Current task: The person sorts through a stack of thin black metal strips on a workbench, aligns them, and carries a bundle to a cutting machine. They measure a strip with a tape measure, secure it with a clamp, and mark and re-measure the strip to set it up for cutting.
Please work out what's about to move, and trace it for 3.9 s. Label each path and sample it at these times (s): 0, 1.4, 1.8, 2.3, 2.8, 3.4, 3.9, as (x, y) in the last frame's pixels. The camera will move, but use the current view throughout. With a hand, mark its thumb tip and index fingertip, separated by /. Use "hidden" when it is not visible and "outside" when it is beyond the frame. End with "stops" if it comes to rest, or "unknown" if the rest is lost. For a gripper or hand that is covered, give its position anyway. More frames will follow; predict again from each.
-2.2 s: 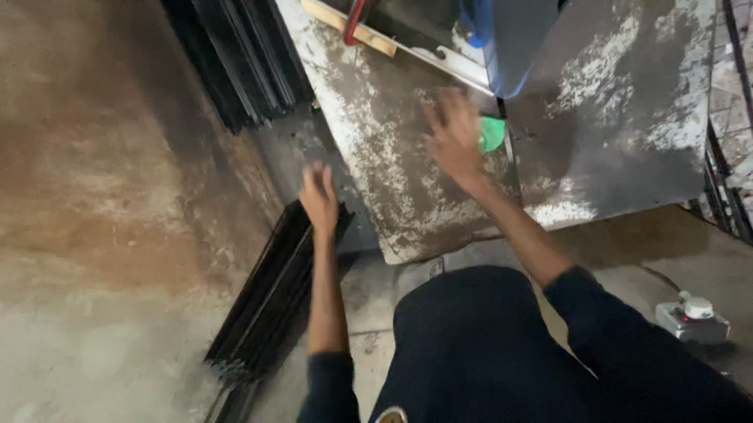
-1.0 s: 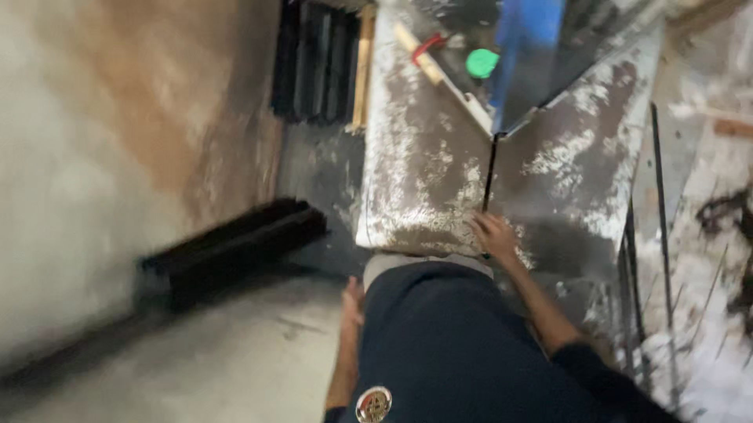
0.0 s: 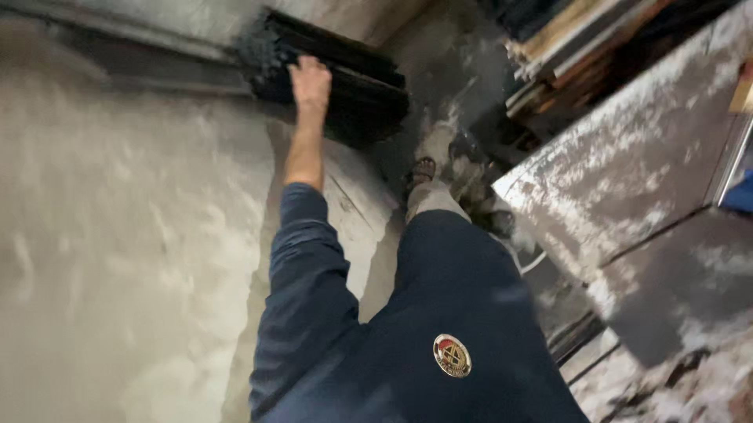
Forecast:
long thin black strip: hidden (386, 42) outside (655, 242) (636, 257) (656, 250) (649, 244)
left hand: (324, 65)/(322, 58) (374, 20)/(359, 16) outside (537, 167)/(544, 161) (551, 206)/(562, 195) (588, 210)/(615, 202) (603, 213)/(601, 204)
right hand: (532, 323)/(538, 319) (474, 311)/(483, 314) (514, 305)/(527, 305) (545, 285)/(583, 274) (527, 335)/(527, 335) (513, 326)/(508, 322) (577, 330)/(576, 327)

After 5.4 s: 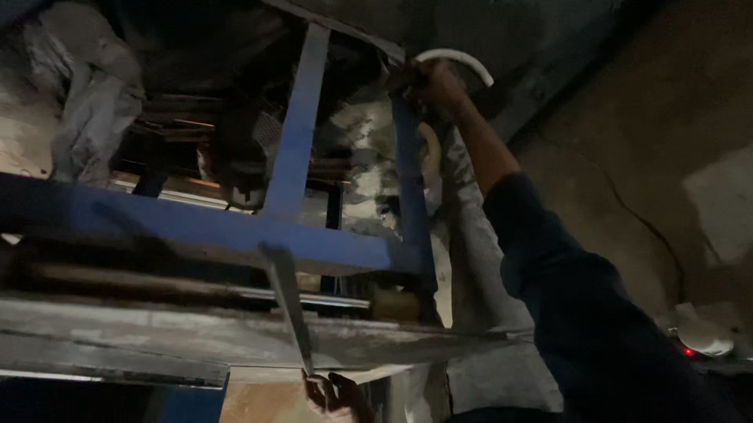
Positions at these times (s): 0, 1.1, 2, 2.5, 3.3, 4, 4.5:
long thin black strip: (288, 303) (317, 298) (341, 220) (350, 289) (315, 305) (319, 288) (323, 294)
left hand: (326, 371)/(319, 377) (327, 371)/(311, 372) (332, 340)/(322, 335) (326, 336)/(308, 336) (211, 338)/(176, 350) (207, 327)/(175, 336) (191, 338)/(166, 344)
right hand: (402, 82)/(407, 48) (398, 84)/(409, 69) (494, 157)/(527, 116) (362, 269)/(335, 273) (408, 272)/(406, 259) (421, 245)/(409, 241) (413, 246)/(403, 240)

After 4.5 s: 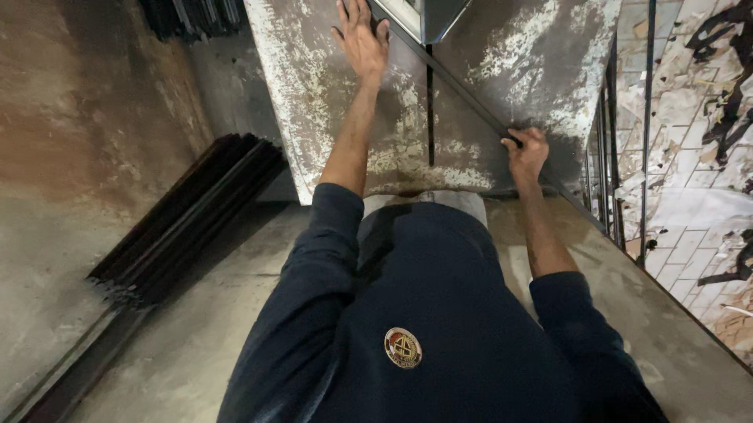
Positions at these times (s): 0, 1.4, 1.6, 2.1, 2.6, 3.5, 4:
long thin black strip: (471, 99) (477, 88) (486, 65) (544, 115) (507, 174) (495, 239) (495, 239)
short black strip piece: hidden hidden hidden outside (379, 58) (501, 120) (562, 178)
left hand: outside (402, 14)/outside outside outside (366, 50)/(372, 32) (409, 32)/(411, 26) outside
right hand: (502, 140)/(511, 128) (497, 135)/(510, 121) (500, 121)/(512, 107) (520, 119)/(531, 107) (471, 161)/(470, 150) (499, 152)/(505, 143) (545, 188)/(541, 183)

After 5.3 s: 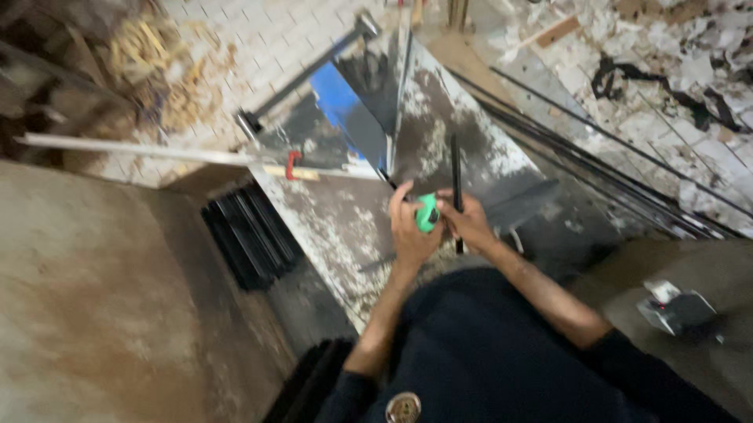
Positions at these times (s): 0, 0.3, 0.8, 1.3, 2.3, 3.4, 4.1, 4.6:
green tape measure: (426, 213) (451, 238) (413, 275) (443, 263) (442, 279) (448, 280) (430, 279) (433, 273)
short black strip piece: (456, 194) (482, 208) (540, 154) (481, 165) (504, 179) (509, 173) (508, 171) (524, 168)
left hand: (441, 213)/(422, 204) (469, 243)/(450, 203) (422, 251)/(419, 237) (443, 228)/(450, 229) (450, 243)/(453, 248) (453, 242)/(454, 234) (436, 243)/(444, 222) (439, 243)/(448, 213)
right hand: (441, 203)/(439, 196) (461, 226)/(461, 218) (506, 174)/(506, 169) (486, 171)/(473, 171) (519, 155)/(523, 124) (539, 139)/(528, 129) (581, 114)/(561, 125) (608, 117)/(576, 121)

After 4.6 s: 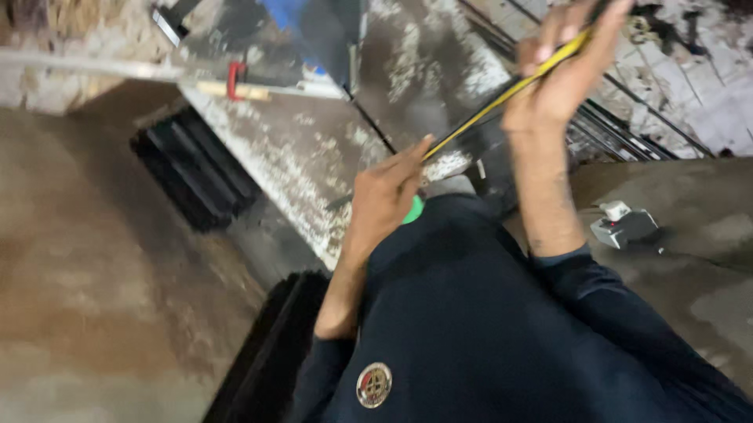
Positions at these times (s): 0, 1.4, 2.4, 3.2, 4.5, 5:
green tape measure: (411, 209) (429, 216) (419, 208) (413, 208) (418, 230) (413, 230)
short black strip piece: (518, 82) (527, 74) (534, 77) (463, 102) (471, 97) (465, 98)
left hand: (415, 173)/(426, 138) (430, 169)/(443, 125) (426, 165)/(439, 131) (413, 170)/(413, 134) (413, 185)/(417, 148) (410, 185)/(414, 149)
right hand: (623, 15)/(583, 21) outside/(619, 10) outside/(619, 17) (492, 73)/(486, 47) (551, 13)/(521, 31) unknown

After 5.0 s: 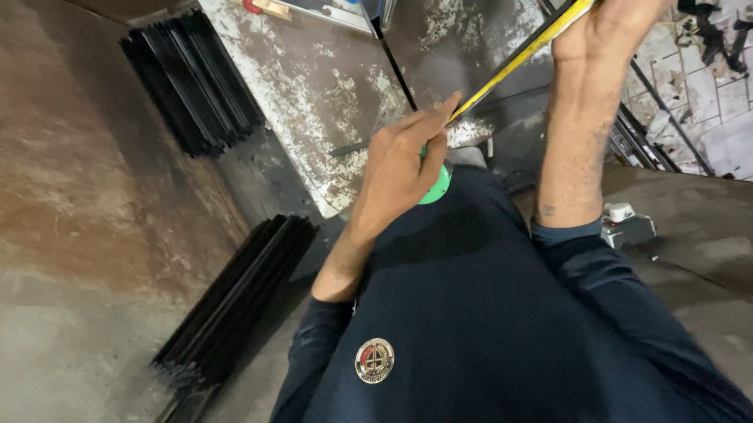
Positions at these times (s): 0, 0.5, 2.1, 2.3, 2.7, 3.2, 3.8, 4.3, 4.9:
green tape measure: (434, 183) (460, 176) hidden (452, 170) (446, 168) (454, 164) (445, 162) (379, 137) outside
short black strip piece: (529, 42) (561, 36) (565, 38) (547, 38) (517, 39) (504, 45) (516, 44) (521, 71) (499, 72)
left hand: (441, 134)/(456, 93) (465, 129)/(478, 82) (473, 128)/(481, 77) (455, 130)/(470, 86) (453, 122)/(454, 79) (461, 109)/(464, 78) (453, 101)/(448, 59) (357, 103)/(374, 100) outside

